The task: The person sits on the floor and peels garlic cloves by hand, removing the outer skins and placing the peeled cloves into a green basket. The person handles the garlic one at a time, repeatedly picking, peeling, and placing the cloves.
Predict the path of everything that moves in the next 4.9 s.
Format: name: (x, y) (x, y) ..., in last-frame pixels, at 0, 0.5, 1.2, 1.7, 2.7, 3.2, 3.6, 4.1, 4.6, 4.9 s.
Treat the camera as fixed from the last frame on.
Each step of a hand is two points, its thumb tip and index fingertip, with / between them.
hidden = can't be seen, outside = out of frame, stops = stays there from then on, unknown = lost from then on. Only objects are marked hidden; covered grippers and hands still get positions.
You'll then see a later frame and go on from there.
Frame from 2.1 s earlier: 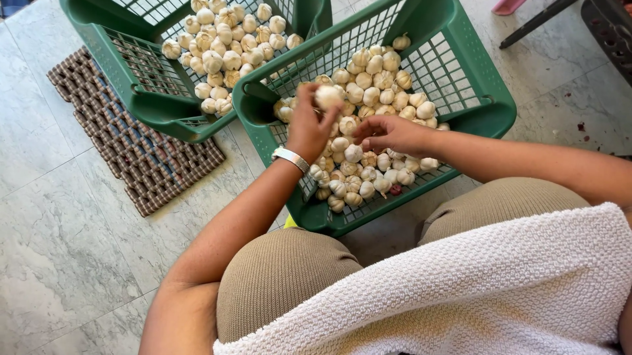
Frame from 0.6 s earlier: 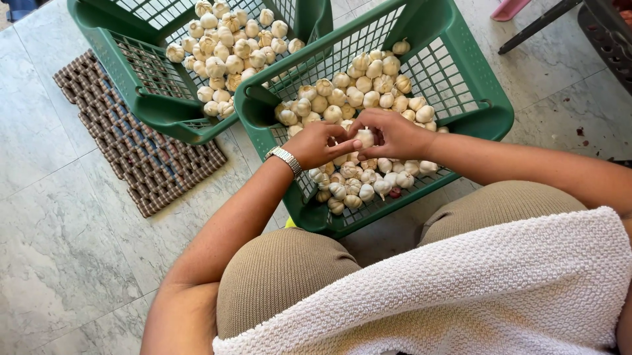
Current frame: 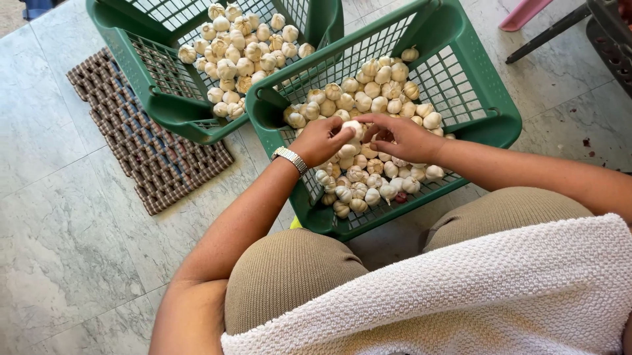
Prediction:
white garlic bulb: (352, 129) (299, 76) hidden hidden hidden hidden hidden hidden hidden hidden
white garlic bulb: hidden hidden hidden (367, 144) (358, 115) hidden hidden hidden hidden hidden
white garlic bulb: hidden hidden hidden hidden hidden hidden hidden (368, 142) (346, 109) (258, 63)
left hand: (353, 131)/(348, 132) (297, 80)/(317, 85) (333, 179)/(342, 160) (370, 164)/(372, 133) (364, 128)/(351, 111) (298, 76)/(265, 60) (333, 183)/(348, 164) (374, 160)/(370, 133) (347, 111)/(353, 106) (271, 75)/(254, 66)
right hand: (370, 146)/(353, 119) (389, 169)/(371, 157) (412, 164)/(388, 161) (372, 139)/(369, 132) (381, 127)/(382, 127) (388, 174)/(374, 157) (411, 198)/(393, 182) (373, 130)/(372, 132) (377, 125)/(376, 125) (396, 167)/(383, 152)

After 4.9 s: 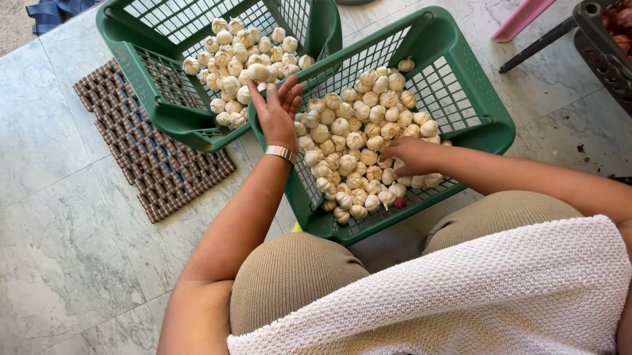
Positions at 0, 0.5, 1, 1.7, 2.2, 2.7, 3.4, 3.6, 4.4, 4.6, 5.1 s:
white garlic bulb: hidden (385, 155) (363, 142) hidden hidden hidden hidden hidden hidden hidden hidden
white garlic bulb: hidden hidden hidden hidden hidden (371, 148) (306, 77) hidden hidden hidden hidden
white garlic bulb: hidden hidden hidden hidden hidden hidden hidden hidden (375, 149) (362, 147) (294, 75)
left hand: (270, 84)/(253, 75) (352, 130)/(355, 106) (366, 156)/(365, 129) (272, 70)/(235, 47) (347, 139)/(357, 127) (361, 152)/(366, 125) (317, 91)/(297, 70) (296, 91)/(254, 52) (360, 158)/(372, 128) (368, 159)/(371, 135) (309, 79)/(286, 63)
right hand: (392, 172)/(380, 157) (381, 157)/(380, 149) (372, 131)/(368, 138) (401, 151)/(395, 140) (422, 146)/(412, 138) (375, 148)/(371, 138) (387, 148)/(382, 142) (406, 160)/(385, 146) (376, 151)/(372, 143) (370, 144)/(363, 140) (392, 150)/(384, 143)

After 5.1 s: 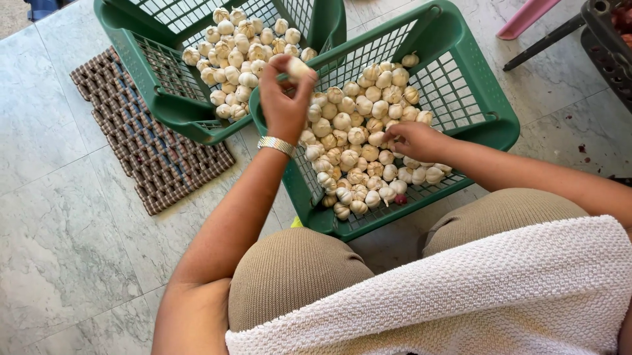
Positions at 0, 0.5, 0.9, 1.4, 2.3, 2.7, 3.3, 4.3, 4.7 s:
white garlic bulb: hidden hidden hidden (366, 145) (238, 65) hidden hidden hidden hidden
left hand: (313, 73)/(290, 56) (335, 115)/(342, 97) (352, 149)/(367, 136) (366, 161)/(372, 132) (299, 87)/(288, 58) (340, 126)/(350, 116) (359, 156)/(372, 124) (349, 140)/(351, 120) (330, 167)/(338, 159)
right hand: (395, 148)/(387, 140) (414, 164)/(393, 146) (407, 159)/(389, 146) (373, 141)/(365, 141) (408, 148)/(390, 119) (414, 147)/(395, 120) (370, 140)/(367, 140) (415, 166)/(394, 141) (416, 155)/(400, 140)

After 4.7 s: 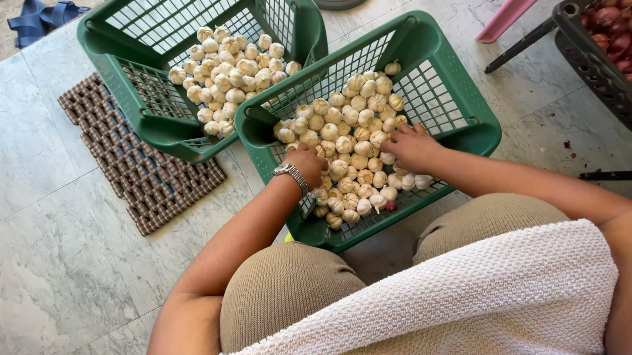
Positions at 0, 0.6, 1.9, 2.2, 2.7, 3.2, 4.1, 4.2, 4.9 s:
white garlic bulb: hidden hidden hidden (342, 162) (283, 88) hidden hidden hidden hidden
white garlic bulb: hidden hidden hidden hidden hidden hidden (327, 139) (310, 117) hidden
left hand: (316, 178)/(323, 169) (349, 166)/(356, 138) (318, 168)/(322, 158) (347, 175)/(349, 154) (299, 94)/(279, 82) (327, 175)/(333, 159) (338, 152)/(333, 133) (327, 130)/(316, 114) (331, 146)/(340, 123)
right hand: (399, 162)/(383, 147) (357, 141)/(353, 150) (362, 177)/(348, 163) (350, 167)/(350, 165) (353, 164)/(351, 165) (362, 185)/(346, 175) (353, 151)/(351, 157) (357, 152)/(358, 155) (373, 183)/(353, 170)

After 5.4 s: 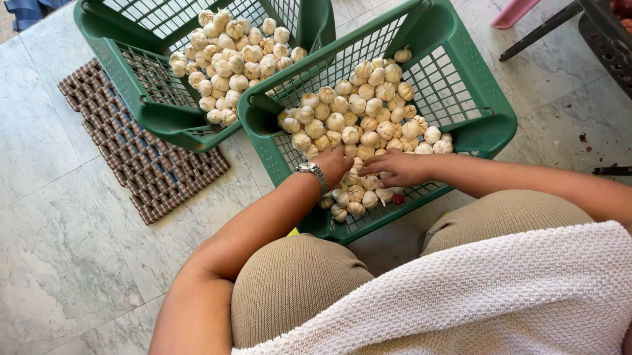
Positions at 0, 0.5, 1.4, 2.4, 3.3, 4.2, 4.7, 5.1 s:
white garlic bulb: hidden (361, 152) (181, 40) stops
white garlic bulb: hidden hidden hidden (363, 144) (208, 47) hidden hidden hidden
white garlic bulb: hidden hidden hidden hidden hidden (363, 154) (302, 87) (199, 44)
left hand: (340, 174)/(348, 166) (362, 168)/(365, 142) (320, 101)/(322, 79) (359, 163)/(367, 133) (291, 85)/(260, 49) (364, 168)/(371, 141) (317, 92)/(300, 76) (275, 81)/(249, 52)
right hand: (381, 188)/(359, 175) (363, 151)/(359, 151) (385, 149)/(360, 131) (367, 140)/(370, 132) (403, 167)/(382, 144) (362, 151)/(362, 151) (383, 140)/(378, 131) (410, 175)/(396, 152)

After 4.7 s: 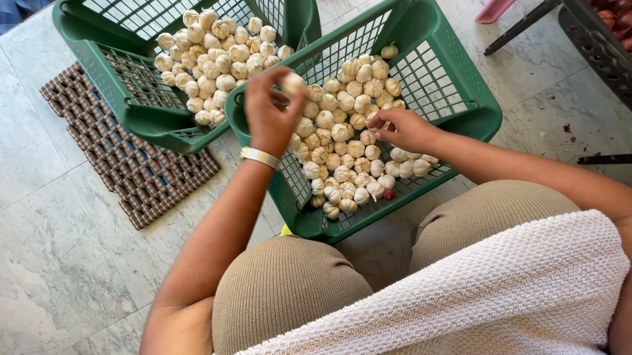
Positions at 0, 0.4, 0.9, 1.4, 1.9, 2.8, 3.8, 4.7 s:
white garlic bulb: (292, 85) (185, 43) hidden hidden hidden hidden hidden hidden
white garlic bulb: hidden hidden hidden hidden (357, 150) (234, 58) hidden hidden
left hand: (307, 90)/(289, 74) (265, 79)/(237, 50) (339, 143)/(348, 131) (343, 152)/(351, 138) (359, 167)/(354, 139) (235, 61)/(231, 52) (348, 161)/(358, 151) (348, 159)/(358, 145)
right hand: (375, 136)/(371, 127) (403, 171)/(389, 148) (405, 173)/(391, 164) (400, 172)/(387, 159) (361, 136)/(359, 149) (400, 170)/(387, 154) (397, 151)/(384, 147) (374, 142)/(371, 140)

